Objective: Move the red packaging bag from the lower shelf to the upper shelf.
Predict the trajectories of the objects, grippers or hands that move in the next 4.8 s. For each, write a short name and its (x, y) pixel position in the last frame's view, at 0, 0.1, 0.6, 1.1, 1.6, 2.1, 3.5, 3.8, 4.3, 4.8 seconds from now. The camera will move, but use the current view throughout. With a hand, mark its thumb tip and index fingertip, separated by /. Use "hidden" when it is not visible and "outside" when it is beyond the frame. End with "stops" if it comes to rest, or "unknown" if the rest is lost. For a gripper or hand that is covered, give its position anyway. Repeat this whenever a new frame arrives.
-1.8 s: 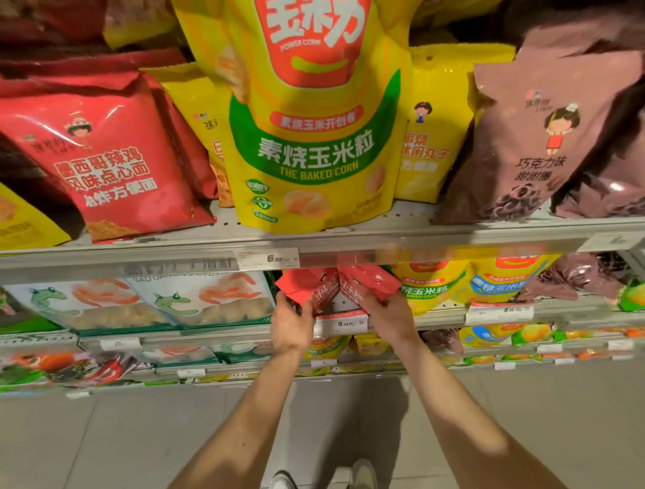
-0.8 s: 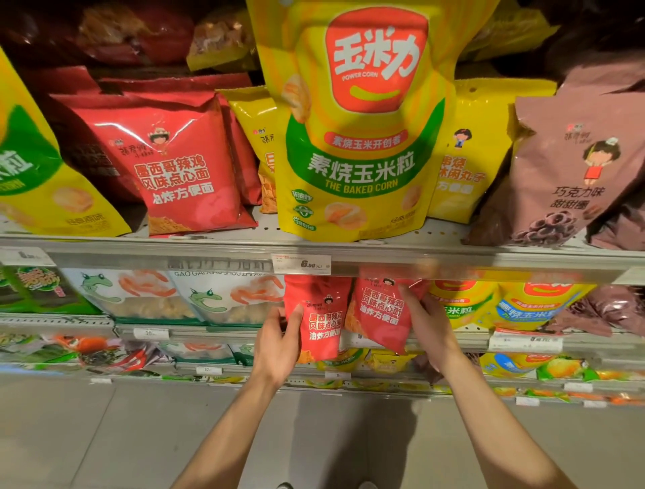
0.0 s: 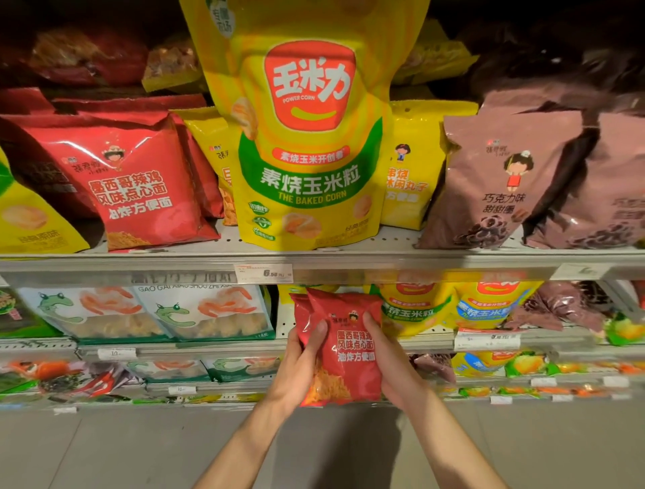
red noodle snack bags: (341, 347) (338, 350) (301, 350) (181, 344) (114, 264) (34, 222) outside outside (68, 166) (72, 187)
yellow corn bag with green band: (25, 212) (25, 212) (25, 212) (25, 212) (25, 212) (25, 212) outside outside outside (13, 225)
left hand: (326, 317)/(320, 321) (334, 326)/(322, 325) (260, 344)/(259, 333) outside/(14, 336) outside outside outside outside outside outside
right hand: (358, 311)/(353, 317) (355, 315)/(351, 320) (297, 322)/(294, 324) (44, 337)/(72, 334) outside outside outside outside outside outside

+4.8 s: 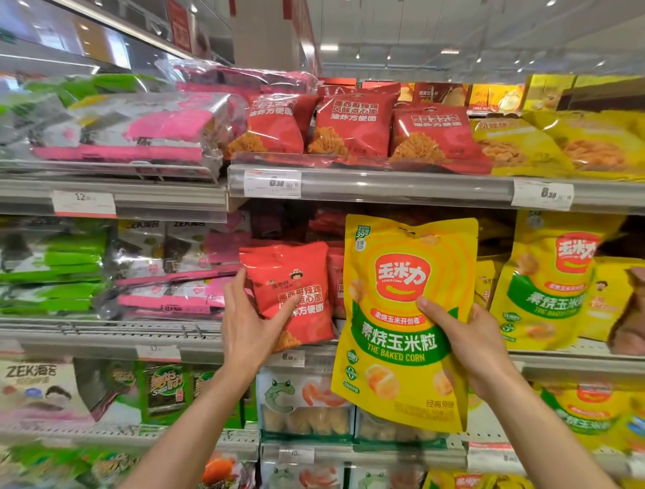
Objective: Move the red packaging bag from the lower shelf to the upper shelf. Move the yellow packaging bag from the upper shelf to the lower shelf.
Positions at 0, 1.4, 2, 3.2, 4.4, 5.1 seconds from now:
red noodle snack bags: (290, 294) (273, 286) stops
yellow corn bag with green band: (405, 319) (418, 338) (457, 452) (521, 435) (495, 408) (501, 408)
left hand: (299, 297)/(241, 267) (367, 352)/(354, 330) (439, 465)/(415, 432) (524, 436)/(492, 432) (493, 396)/(467, 387) (503, 411)/(481, 390)
right hand: (420, 300)/(430, 291) (440, 331)/(445, 319) (488, 452)/(486, 431) (543, 417)/(536, 409) (510, 399)/(519, 398) (528, 412)/(535, 395)

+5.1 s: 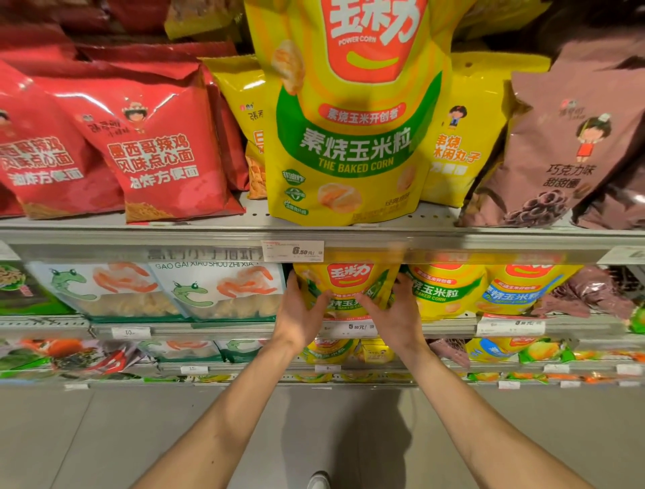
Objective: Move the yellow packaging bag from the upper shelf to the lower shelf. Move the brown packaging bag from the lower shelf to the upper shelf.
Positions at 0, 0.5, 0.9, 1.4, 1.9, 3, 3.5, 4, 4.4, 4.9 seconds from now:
brown chocolate ring snack bags: (593, 292) (593, 292) (593, 292) (593, 292) (593, 292) (594, 290) (602, 304) (615, 311) (608, 313) outside
left hand: (330, 291)/(314, 269) (318, 298)/(299, 274) (360, 343)/(355, 326) (558, 377)/(559, 366) (591, 317)/(586, 307) (582, 302)/(576, 309) (594, 307)/(575, 306) (613, 290)/(579, 294) (626, 286)/(582, 292) outside/(611, 302)
right hand: (354, 292)/(384, 270) (376, 303)/(395, 280) (445, 352)/(457, 339) (640, 392)/(637, 376) outside (614, 289)/(630, 284) (642, 318)/(614, 292) outside/(635, 313) (639, 291)/(595, 299) outside

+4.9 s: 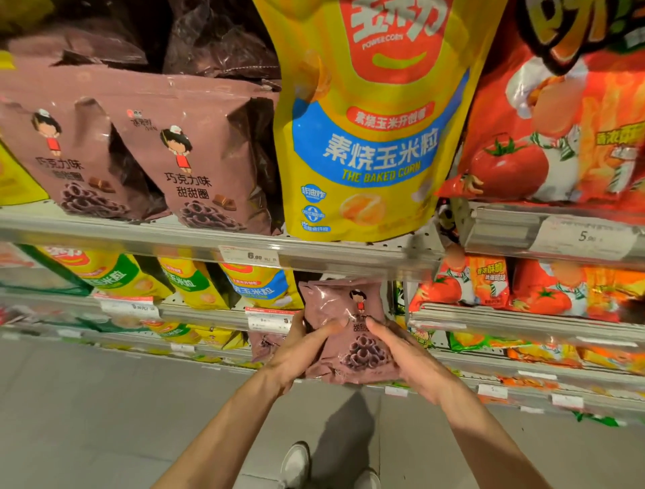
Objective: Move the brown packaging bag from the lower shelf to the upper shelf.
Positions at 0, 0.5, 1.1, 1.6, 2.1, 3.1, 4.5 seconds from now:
brown chocolate ring snack bags: (351, 331) (331, 356) (213, 317) (72, 187) (111, 179) (106, 158) (160, 256)
yellow corn bag with blue band: (375, 116) (375, 116) (375, 116) (375, 116) (381, 118) (370, 119) (439, 292)
left hand: (348, 317)/(325, 308) (327, 346)/(312, 322) (191, 326)/(206, 247) outside/(43, 93) (48, 181)/(54, 99) (10, 148)/(72, 95) (139, 275)/(128, 177)
right hand: (364, 319)/(367, 317) (345, 355)/(355, 343) (218, 321)/(248, 301) (5, 149)/(147, 127) outside (351, 15)/(395, 7) (484, 255)/(535, 250)

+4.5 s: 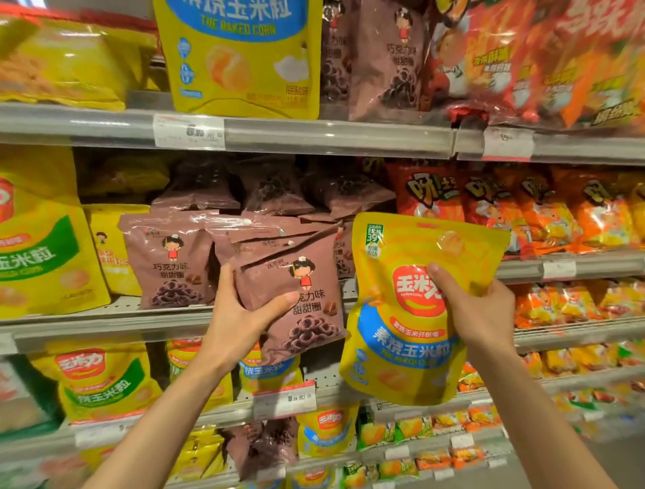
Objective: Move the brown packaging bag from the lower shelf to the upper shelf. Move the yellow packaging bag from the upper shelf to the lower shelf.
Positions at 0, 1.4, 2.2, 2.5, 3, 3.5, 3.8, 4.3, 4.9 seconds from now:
brown chocolate ring snack bags: (294, 294) (331, 260) (327, 253) (318, 249) (322, 248) (316, 257) stops
yellow corn bag with blue band: (415, 308) (426, 296) (423, 298) (416, 299) (431, 307) (434, 325) (399, 373) (351, 447) (347, 381)
left hand: (297, 299)/(260, 262) (359, 256)/(322, 203) (366, 245)/(339, 203) (333, 262)/(341, 225) (351, 295)/(359, 266) (375, 310)/(362, 292) (395, 375)/(381, 345) (344, 435)/(338, 431) (341, 389)/(327, 375)
right hand: (435, 263)/(448, 261) (445, 249)/(453, 245) (438, 250)/(448, 248) (431, 250)/(443, 258) (448, 259)/(461, 258) (448, 283)/(457, 280) (417, 328)/(420, 324) (379, 422)/(377, 415) (366, 364)/(369, 357)

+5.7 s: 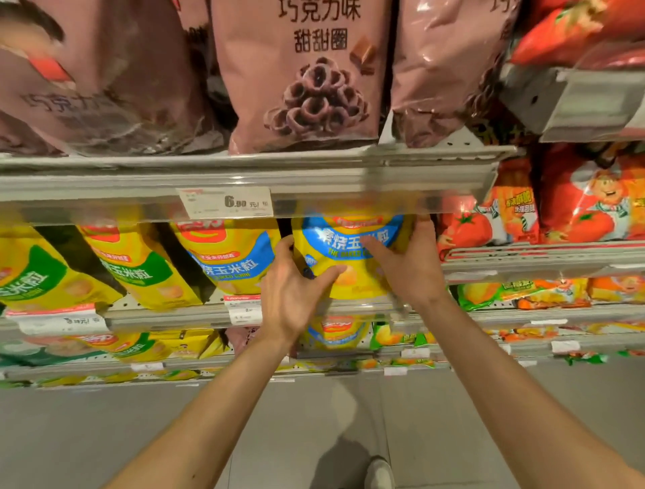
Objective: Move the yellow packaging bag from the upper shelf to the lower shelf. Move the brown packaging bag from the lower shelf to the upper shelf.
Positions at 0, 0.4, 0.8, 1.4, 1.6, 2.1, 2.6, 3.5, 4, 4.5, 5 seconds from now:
brown chocolate ring snack bags: (240, 338) (240, 338) (240, 338) (240, 338) (240, 338) (240, 338) (240, 338) (240, 338) (240, 338) (240, 338) (253, 349)
left hand: (343, 262)/(297, 238) (340, 267)/(298, 244) (338, 257)/(299, 238) (334, 273)/(300, 266) (336, 279)/(299, 266) (321, 263)/(303, 248) (316, 286)/(297, 262) (205, 367)/(202, 340) (27, 416)/(34, 397) (143, 435)/(148, 415) (240, 353)/(235, 346)
right hand: (359, 237)/(390, 210) (362, 247)/(405, 210) (358, 242)/(404, 204) (359, 258)/(397, 225) (359, 265)/(398, 231) (356, 260)/(406, 221) (361, 268)/(413, 239) (310, 364)/(325, 339) (157, 428)/(184, 402) (227, 445)/(245, 420) (274, 350)/(283, 334)

